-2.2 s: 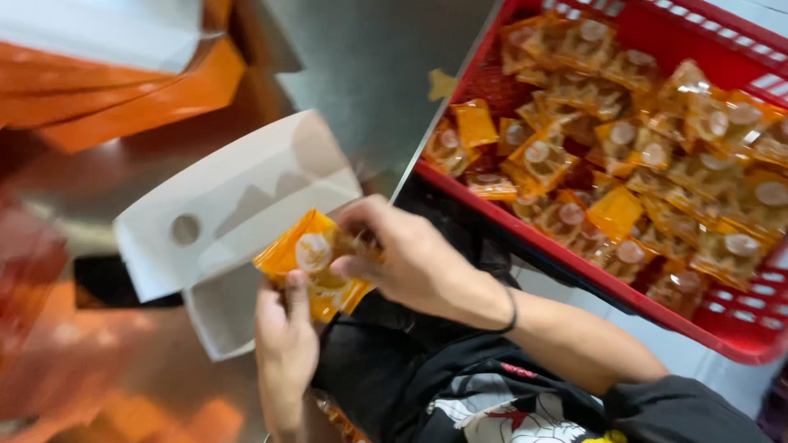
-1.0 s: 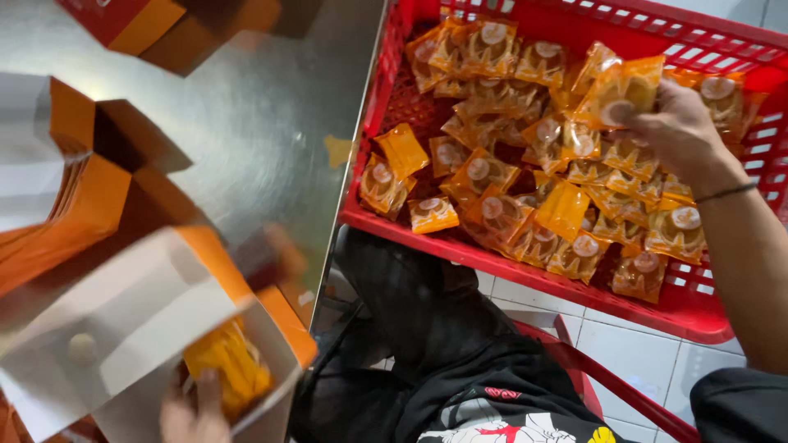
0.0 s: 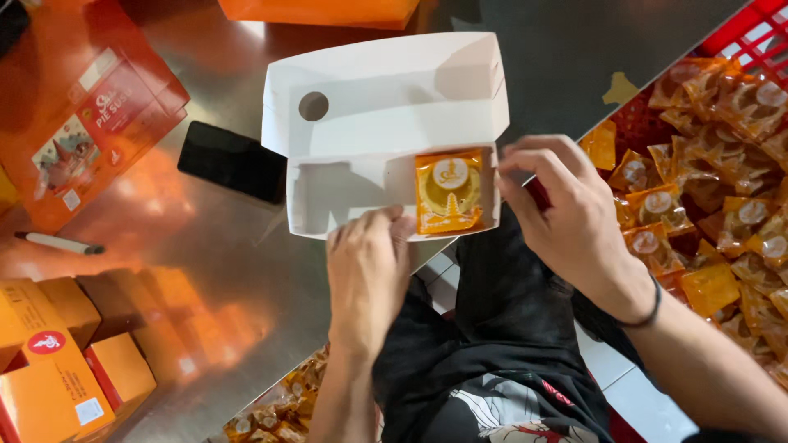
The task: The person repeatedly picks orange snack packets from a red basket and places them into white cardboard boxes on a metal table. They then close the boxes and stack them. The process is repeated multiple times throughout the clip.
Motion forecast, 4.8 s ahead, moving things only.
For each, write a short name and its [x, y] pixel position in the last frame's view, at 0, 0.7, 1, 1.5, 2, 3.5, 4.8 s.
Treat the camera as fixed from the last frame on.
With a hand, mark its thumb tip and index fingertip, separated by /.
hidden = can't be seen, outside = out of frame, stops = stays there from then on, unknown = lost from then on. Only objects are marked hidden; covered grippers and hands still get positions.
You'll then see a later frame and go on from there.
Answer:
white cardboard box with lid: [388, 141] [347, 151] [347, 151] [347, 151] [347, 151] [409, 162] [418, 164]
orange snack packet: hidden hidden hidden [752, 216] [694, 204] [364, 244] [379, 235]
orange snack packet: hidden hidden outside outside outside [362, 218] hidden
left hand: [415, 226]/[403, 221] [496, 280]/[477, 206] [673, 309]/[686, 295] [765, 236]/[710, 195] [692, 184]/[686, 196] [326, 281]/[304, 247] [309, 310]/[303, 278]
right hand: [500, 187]/[500, 171] [711, 248]/[709, 220] outside outside outside [358, 250]/[402, 239] [473, 252]/[465, 239]

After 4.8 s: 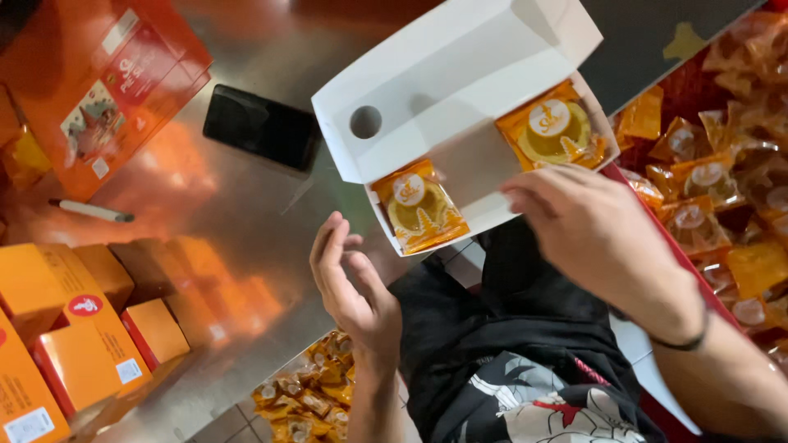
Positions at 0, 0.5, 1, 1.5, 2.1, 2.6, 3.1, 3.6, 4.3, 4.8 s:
bunch of orange snack packets: hidden hidden [702, 242] [719, 231] [750, 216] [690, 205] [635, 223] [623, 218] [680, 220] [573, 238]
orange snack packet: hidden hidden [746, 304] outside hidden hidden hidden hidden hidden hidden
pair of orange snack packets: hidden hidden hidden hidden outside outside outside outside [733, 196] [598, 200]
left hand: [348, 264]/[341, 232] [496, 262]/[476, 195] [723, 255]/[747, 236] [721, 218]/[714, 217] [765, 224]/[723, 188] [689, 203]/[668, 189] [630, 221]/[617, 204] [616, 218]/[608, 200] [667, 220]/[631, 162] [533, 250]/[495, 180]
right hand: [515, 208]/[506, 195] outside [731, 330]/[748, 315] outside outside [765, 293]/outside outside outside [726, 207]/[708, 176] [560, 247]/[610, 183]

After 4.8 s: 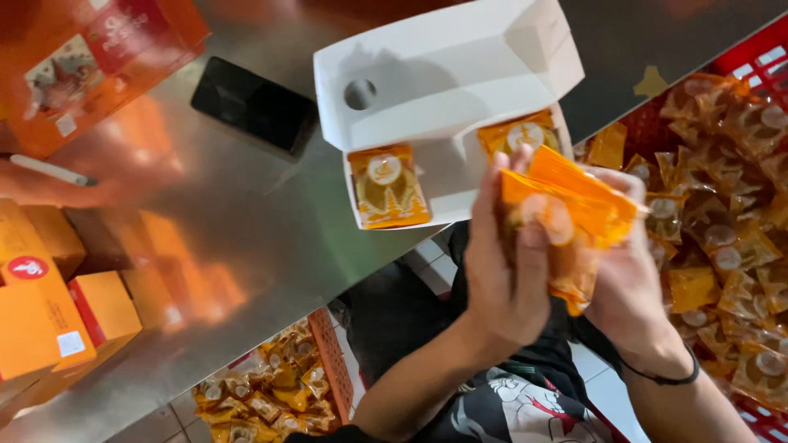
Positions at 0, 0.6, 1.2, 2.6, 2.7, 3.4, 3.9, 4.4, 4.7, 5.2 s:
orange snack packet: [388, 186] [388, 186] [388, 186] [388, 186] [388, 186] [386, 210] [384, 206] [387, 197] stops
bunch of orange snack packets: [560, 234] [444, 176] [452, 177] [450, 179] [454, 178] [447, 184] [438, 183] [444, 174] [442, 189] [441, 183]
left hand: [530, 235]/[499, 170] [402, 215]/[390, 168] [399, 214]/[386, 171] [400, 219]/[384, 169] [327, 200]/[332, 168] [379, 202]/[399, 190] [391, 175]/[393, 174] [352, 192]/[364, 160] [392, 236]/[400, 188] [396, 218]/[399, 186]
right hand: [545, 245]/[591, 192] [470, 170]/[482, 112] [430, 238]/[429, 183] [460, 245]/[442, 190] [472, 233]/[462, 181] [468, 197]/[484, 161] [433, 207]/[430, 184] [420, 211]/[419, 195] [467, 209]/[455, 179] [454, 225]/[489, 207]

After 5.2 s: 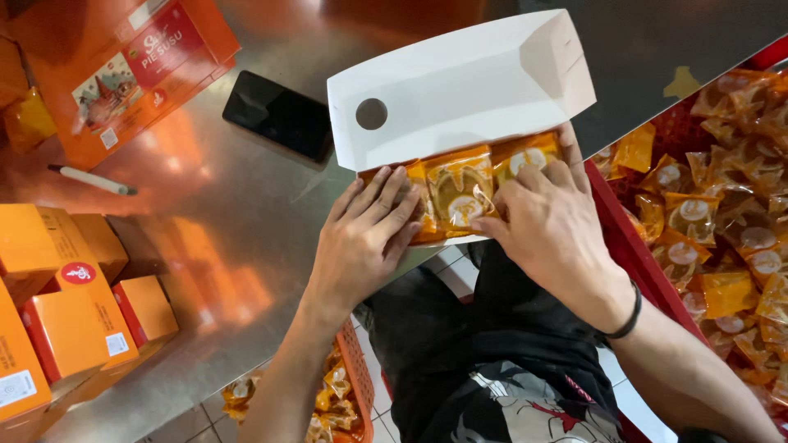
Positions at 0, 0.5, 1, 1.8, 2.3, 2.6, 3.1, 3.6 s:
orange snack packet: [412, 207] [412, 213] [417, 209] [407, 208] [384, 215] [384, 215] [353, 214] [395, 213]
bunch of orange snack packets: [462, 191] [502, 173] [463, 195] [458, 189] [439, 191] [444, 192] [427, 183] [434, 205]
left hand: [418, 227]/[421, 195] [417, 209]/[420, 178] [436, 214]/[438, 192] [408, 206]/[396, 168] [370, 200]/[368, 191] [366, 192]/[372, 184] [322, 194]/[336, 190] [390, 213]/[387, 175]
right hand: [475, 232]/[510, 213] [509, 136]/[509, 116] [529, 167]/[535, 159] [462, 210]/[471, 204] [473, 211]/[487, 206] [480, 201]/[502, 212] [459, 198]/[468, 204] [464, 234]/[452, 196]

